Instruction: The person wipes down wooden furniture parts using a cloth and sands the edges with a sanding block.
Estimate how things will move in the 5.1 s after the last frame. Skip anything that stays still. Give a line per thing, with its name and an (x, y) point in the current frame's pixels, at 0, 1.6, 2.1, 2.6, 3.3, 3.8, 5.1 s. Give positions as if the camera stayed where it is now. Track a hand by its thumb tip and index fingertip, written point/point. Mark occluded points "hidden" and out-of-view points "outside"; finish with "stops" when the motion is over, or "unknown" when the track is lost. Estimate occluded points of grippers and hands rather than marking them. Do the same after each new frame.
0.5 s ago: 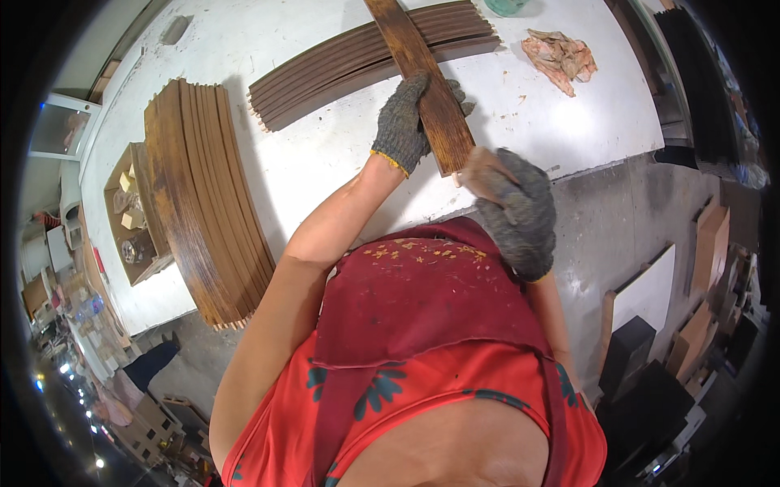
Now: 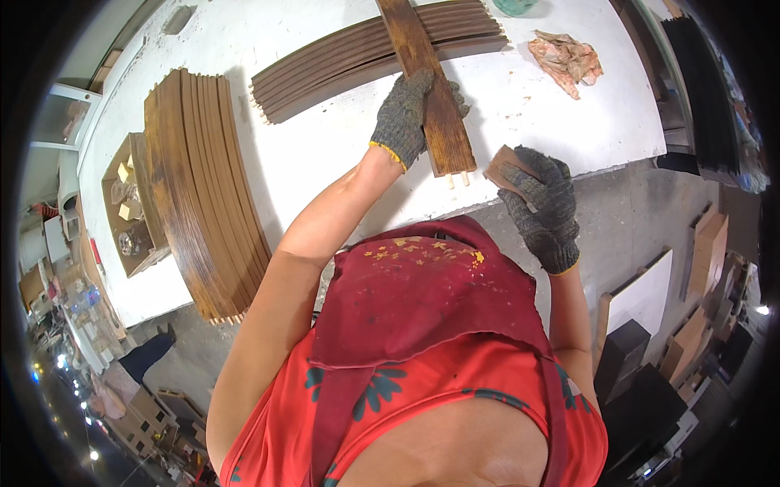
stained wooden slat with dowels: (423, 71) (406, 56) (394, 58) (386, 55) (407, 68) (394, 75) (360, 98)
brown sanding block: (508, 172) (471, 112) (449, 140) (457, 168) (408, 164) outside (346, 15)
left hand: (427, 76)/(437, 79) (389, 49)/(411, 53) (386, 72)/(401, 67) (389, 64)/(400, 63) (388, 92)/(404, 96) (367, 112)/(383, 116) (334, 145)/(370, 132)
right hand: (507, 193)/(498, 172) (454, 149)/(476, 107) (448, 174)/(453, 140) (460, 188)/(458, 164) (428, 201)/(408, 185) outside (367, 28)/(344, 25)

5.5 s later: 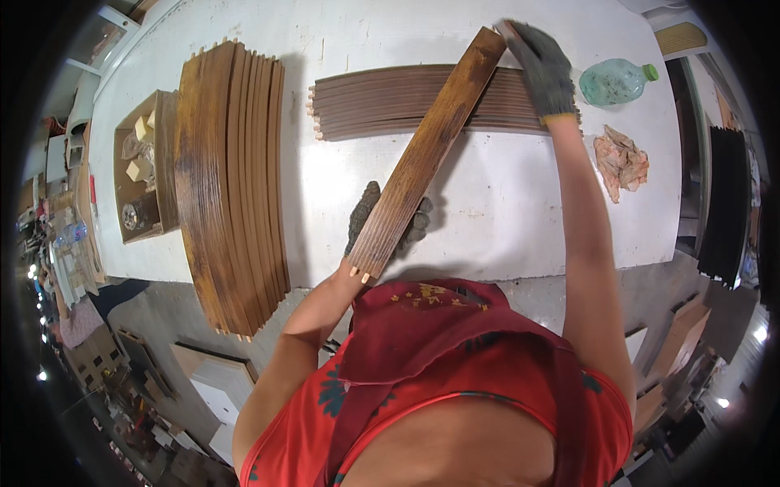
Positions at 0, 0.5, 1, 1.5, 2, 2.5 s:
stained wooden slat with dowels: (425, 150) (445, 145) (446, 138) (450, 145) stops
brown sanding block: (503, 32) (536, 216) stops
crumpled pinkish cloth: (620, 161) (620, 161) (600, 151) (471, 130) (469, 126) (464, 132)
left hand: (371, 183)/(424, 190) (420, 198)/(434, 200) (426, 197)/(426, 185) (430, 194)/(428, 176) stops
right hand: (508, 39)/(510, 27) (563, 194)/(572, 174) (600, 156)/(609, 160) (477, 132)/(478, 121) (465, 141)/(465, 146) (467, 137)/(467, 146)

